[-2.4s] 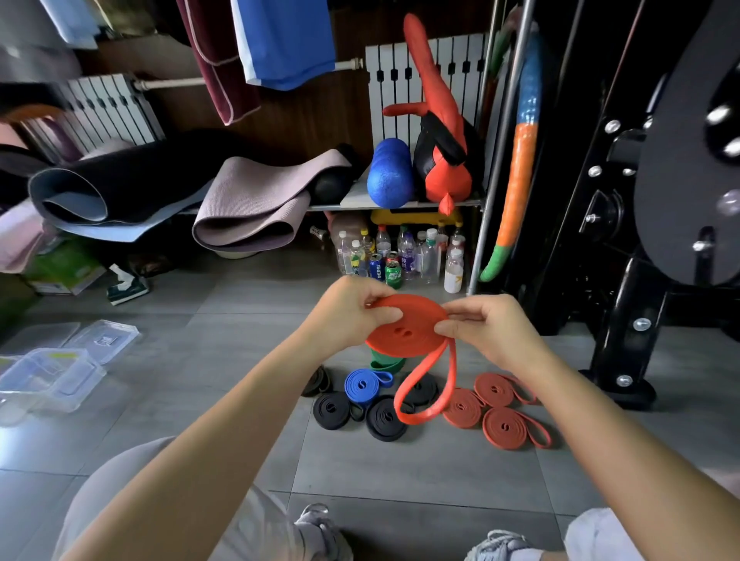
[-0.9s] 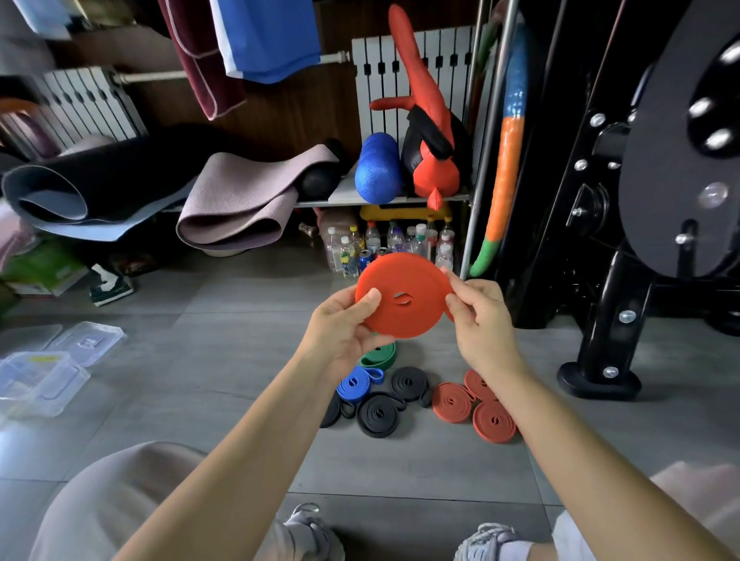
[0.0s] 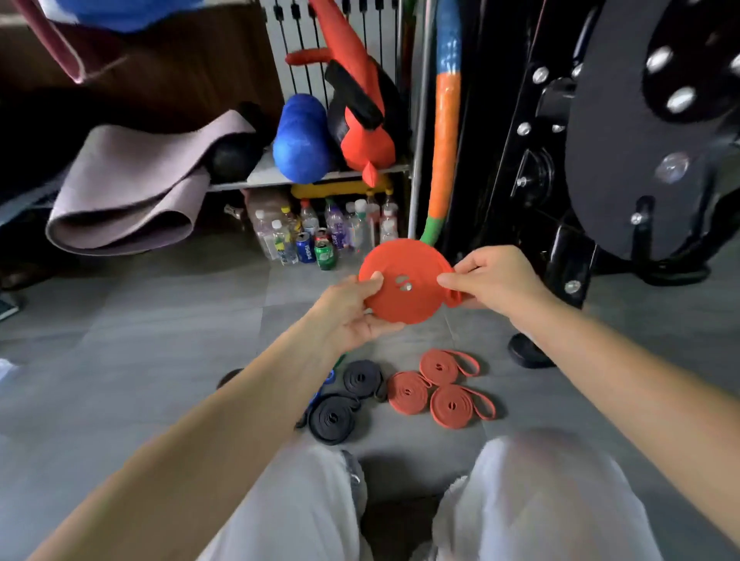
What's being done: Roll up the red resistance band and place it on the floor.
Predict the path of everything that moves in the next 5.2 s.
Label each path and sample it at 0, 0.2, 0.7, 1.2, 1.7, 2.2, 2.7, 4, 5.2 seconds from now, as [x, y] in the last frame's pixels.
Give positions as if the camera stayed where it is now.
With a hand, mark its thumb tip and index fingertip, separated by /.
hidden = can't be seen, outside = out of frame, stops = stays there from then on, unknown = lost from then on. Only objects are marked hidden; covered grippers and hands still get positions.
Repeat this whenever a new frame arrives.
red resistance band: [405, 281] [417, 336] [410, 439] [410, 437] [443, 409] [452, 407] [443, 416] hidden hidden
red resistance band: [407, 392] [407, 392] [407, 392] [407, 392] [407, 392] [407, 392] [406, 391] [453, 406] [458, 404]
red resistance band: [438, 367] [438, 367] [438, 367] [438, 367] [438, 367] [438, 367] [438, 367] [438, 367] [456, 382]
left hand: [384, 279]/[386, 282] [403, 333]/[404, 338] [393, 428]/[393, 436] [388, 436]/[398, 428] [429, 411]/[427, 406] [427, 406]/[429, 404] [405, 407]/[393, 403] [430, 400]/[432, 398] [448, 394]/[444, 379]
right hand: [436, 279]/[447, 278] [438, 341]/[448, 341] [426, 443]/[431, 444] [426, 443]/[434, 444] [457, 412]/[463, 414] [467, 402]/[477, 400] [409, 382]/[414, 372] [465, 386]/[473, 382] [460, 382]/[472, 370]

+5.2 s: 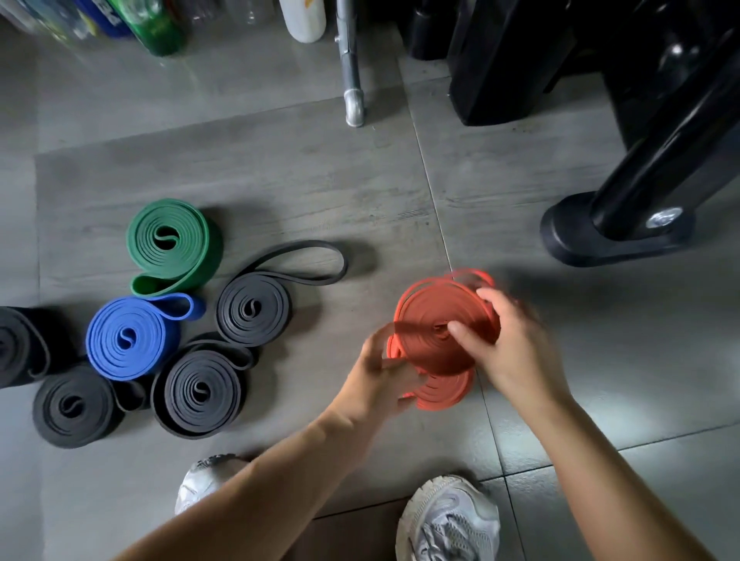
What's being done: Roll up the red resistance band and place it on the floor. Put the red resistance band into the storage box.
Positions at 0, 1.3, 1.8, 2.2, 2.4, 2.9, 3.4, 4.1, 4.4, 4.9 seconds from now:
red resistance band: hidden hidden hidden [409, 337] [374, 328] hidden hidden hidden hidden hidden
red resistance band: hidden hidden hidden [408, 328] [369, 317] hidden hidden hidden hidden hidden
red resistance band: [443, 389] hidden hidden [406, 347] [366, 336] hidden hidden hidden hidden hidden
red resistance band: [442, 327] [437, 372] [438, 372] [405, 394] [365, 387] hidden hidden hidden hidden hidden
left hand: [423, 366]/[415, 325] [449, 407]/[397, 316] [455, 408]/[395, 312] [406, 390]/[379, 334] [358, 370]/[347, 321] unknown
right hand: [450, 325]/[475, 291] [376, 295]/[369, 272] [441, 331]/[457, 327] [395, 381]/[425, 348] [360, 373]/[390, 339] unknown

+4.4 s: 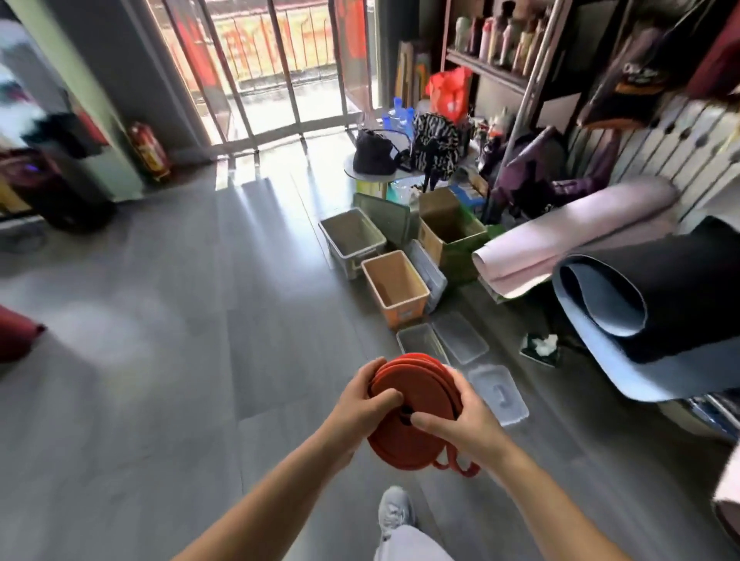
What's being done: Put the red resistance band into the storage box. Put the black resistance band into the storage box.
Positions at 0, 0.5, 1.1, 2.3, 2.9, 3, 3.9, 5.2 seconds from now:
red resistance band: [415, 361] [311, 186] [319, 152] [360, 254] hidden hidden hidden hidden
red resistance band: [416, 356] [312, 183] [320, 151] [363, 254] hidden hidden hidden hidden
red resistance band: [414, 367] [310, 189] [317, 154] [358, 253] hidden hidden hidden hidden
red resistance band: [410, 418] [308, 218] [308, 166] [353, 253] [339, 178] [339, 178] hidden hidden
left hand: [404, 397]/[395, 359] [299, 197]/[302, 189] [306, 150]/[308, 155] [351, 247]/[355, 243] [328, 172]/[333, 173] [325, 153]/[330, 153] [320, 272]/[325, 277] outside
right hand: [412, 422]/[427, 367] [301, 206]/[328, 197] [307, 163]/[325, 164] [354, 253]/[370, 258] [342, 196]/[355, 206] [336, 180]/[351, 190] [282, 307]/[292, 320] unknown

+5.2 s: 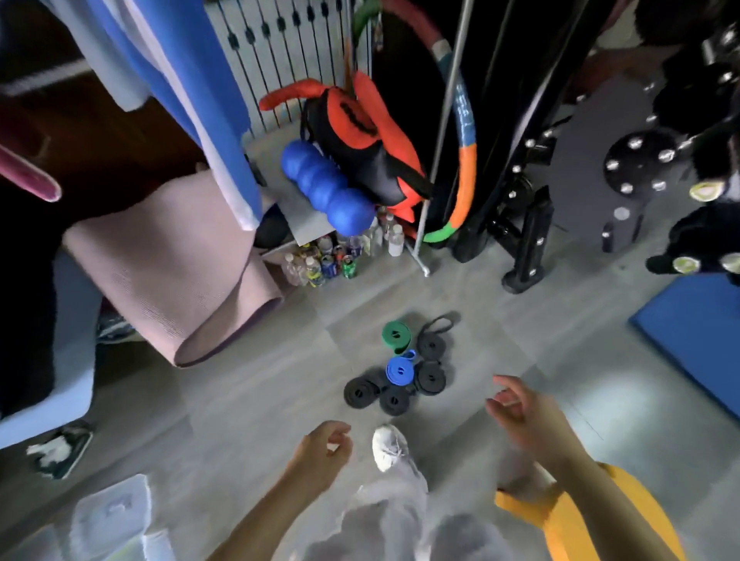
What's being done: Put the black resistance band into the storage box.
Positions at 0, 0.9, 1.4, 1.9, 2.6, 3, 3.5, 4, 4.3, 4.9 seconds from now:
black resistance band: [394, 400] [394, 400] [395, 400] [391, 419] [357, 393] [352, 395] [352, 395] [352, 395] hidden hidden
black resistance band: [430, 378] [430, 378] [430, 378] [430, 378] [430, 378] [430, 379] [436, 386] [379, 383] [358, 391] [359, 391]
left hand: [347, 434]/[349, 427] [382, 399]/[380, 399] [390, 402]/[380, 401] [387, 419]/[373, 416] [362, 390]/[349, 388] [421, 392]/[419, 388] [429, 393]/[425, 384] [370, 390]/[366, 381] [346, 397]/[340, 389] [349, 376]/[348, 384]
right hand: [485, 407]/[491, 386] [427, 394]/[430, 390] [409, 397]/[409, 392] [398, 413]/[405, 410] [378, 385]/[376, 379] [432, 371]/[434, 363] [439, 383]/[445, 376] [381, 378]/[387, 372] [363, 383]/[365, 377] [368, 370]/[369, 364]

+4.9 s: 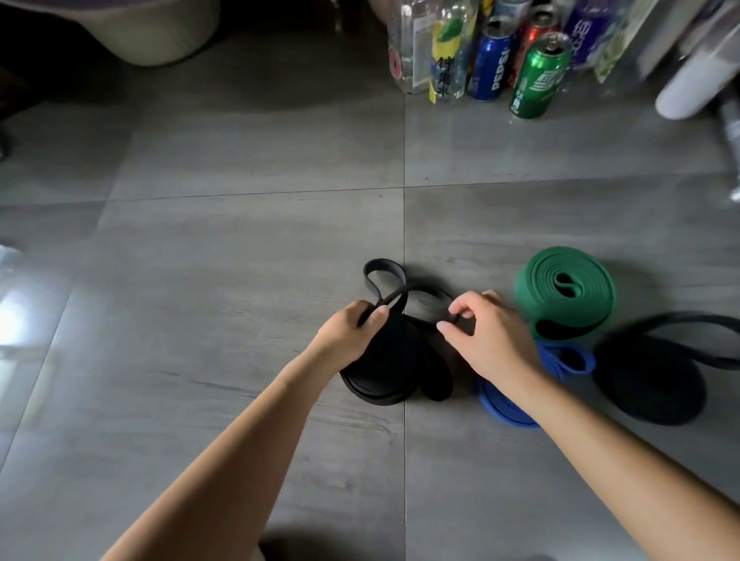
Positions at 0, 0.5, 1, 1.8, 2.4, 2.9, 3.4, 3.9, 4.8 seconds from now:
black resistance band: [385, 356] [382, 360] [394, 355] [386, 357] [390, 357] [397, 366] [379, 386] hidden hidden
black resistance band: [652, 379] [652, 379] [652, 379] [648, 374] [649, 377] [668, 365] [394, 332] [384, 355] [385, 364]
left hand: [385, 305]/[376, 322] [390, 313]/[410, 309] [445, 351]/[424, 329] [429, 326]/[419, 332] [431, 324]/[422, 330] [415, 307]/[438, 325] [347, 240]/[400, 287] [377, 334]/[384, 317] [376, 329]/[369, 335]
right hand: [440, 322]/[451, 309] [428, 342]/[426, 323] [442, 367]/[447, 330] [640, 399]/[654, 306] [669, 376]/[683, 365] [678, 366]/[704, 356] [404, 326]/[419, 307] [386, 353]/[405, 315] [380, 345]/[394, 351]

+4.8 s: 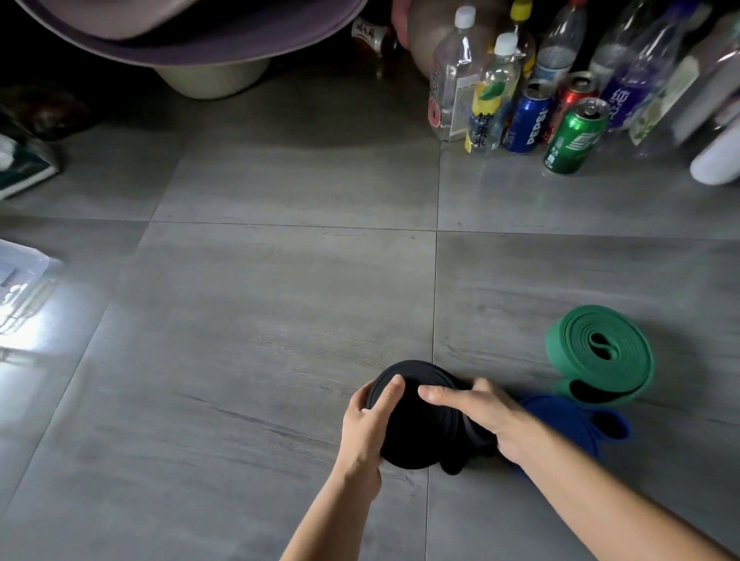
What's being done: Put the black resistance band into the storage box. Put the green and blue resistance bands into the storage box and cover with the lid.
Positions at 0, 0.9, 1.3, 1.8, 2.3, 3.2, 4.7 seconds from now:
black resistance band: [415, 413] hidden hidden hidden hidden outside hidden

